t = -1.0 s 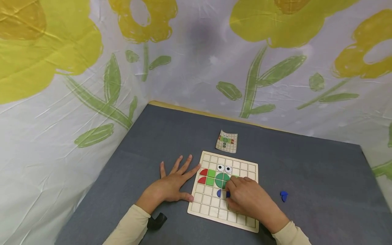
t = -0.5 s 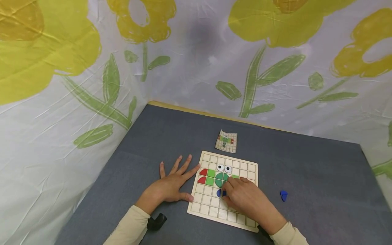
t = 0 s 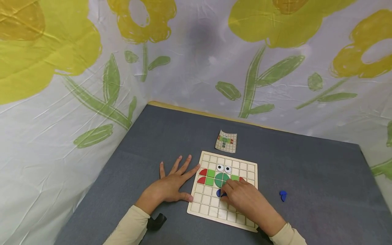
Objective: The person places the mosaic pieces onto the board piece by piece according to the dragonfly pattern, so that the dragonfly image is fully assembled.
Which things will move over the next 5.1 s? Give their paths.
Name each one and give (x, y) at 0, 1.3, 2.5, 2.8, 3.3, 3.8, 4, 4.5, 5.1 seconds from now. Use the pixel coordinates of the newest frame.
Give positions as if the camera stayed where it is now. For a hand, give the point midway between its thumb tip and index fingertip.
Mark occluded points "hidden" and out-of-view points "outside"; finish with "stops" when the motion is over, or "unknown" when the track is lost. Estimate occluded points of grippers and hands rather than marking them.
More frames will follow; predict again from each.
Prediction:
blue semicircle mosaic piece: (283, 193) hidden (282, 193) (281, 191) (277, 187) (254, 187) (243, 192) (223, 200) (217, 202)
right hand: (218, 194) (241, 187) (276, 194) (275, 193) (270, 188) (250, 187) (240, 191) (220, 199) (213, 201)

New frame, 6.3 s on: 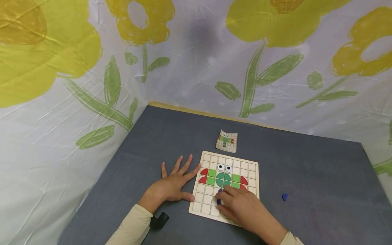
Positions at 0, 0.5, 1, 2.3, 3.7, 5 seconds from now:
blue semicircle mosaic piece: (285, 197) hidden hidden hidden (223, 202) hidden
right hand: (213, 201) (244, 189) (273, 192) (267, 190) (217, 201) unknown

